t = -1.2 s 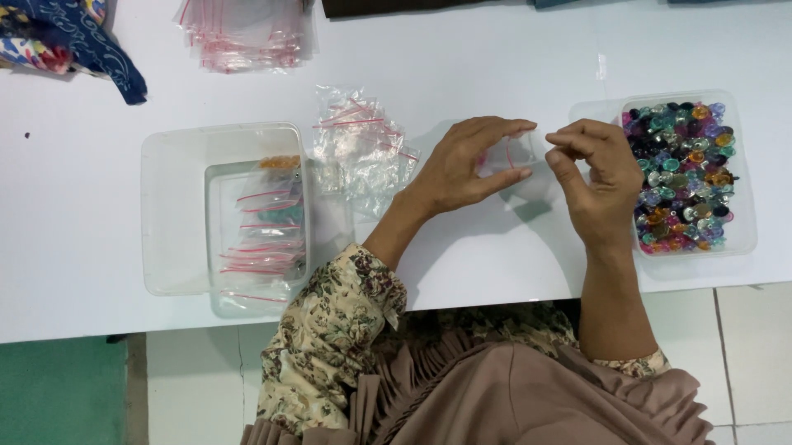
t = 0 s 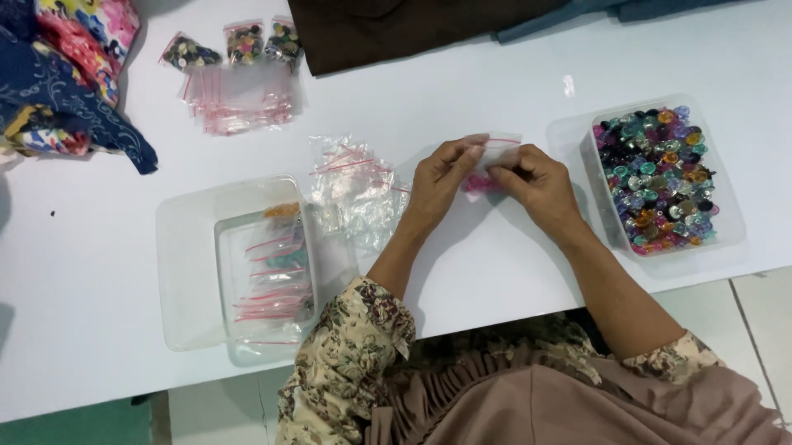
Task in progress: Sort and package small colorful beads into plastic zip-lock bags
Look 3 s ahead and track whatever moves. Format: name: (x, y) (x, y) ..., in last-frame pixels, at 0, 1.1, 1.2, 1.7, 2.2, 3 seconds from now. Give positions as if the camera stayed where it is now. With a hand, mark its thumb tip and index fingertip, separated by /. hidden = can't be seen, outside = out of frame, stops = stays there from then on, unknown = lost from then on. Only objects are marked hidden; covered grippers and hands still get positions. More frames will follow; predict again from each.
small zip-lock bag with pink beads: (491, 163) (497, 131) (501, 141) (498, 139) (498, 144) (495, 135)
left hand: (479, 149)/(485, 139) (486, 163)/(482, 146) (486, 161)/(482, 144) (491, 167)/(485, 135) (498, 176)/(491, 140) (491, 153)/(493, 136)
right hand: (487, 170)/(494, 174) (493, 150)/(494, 144) (492, 153)/(495, 141) (497, 153)/(511, 103) (497, 159)/(509, 103) (501, 153)/(505, 118)

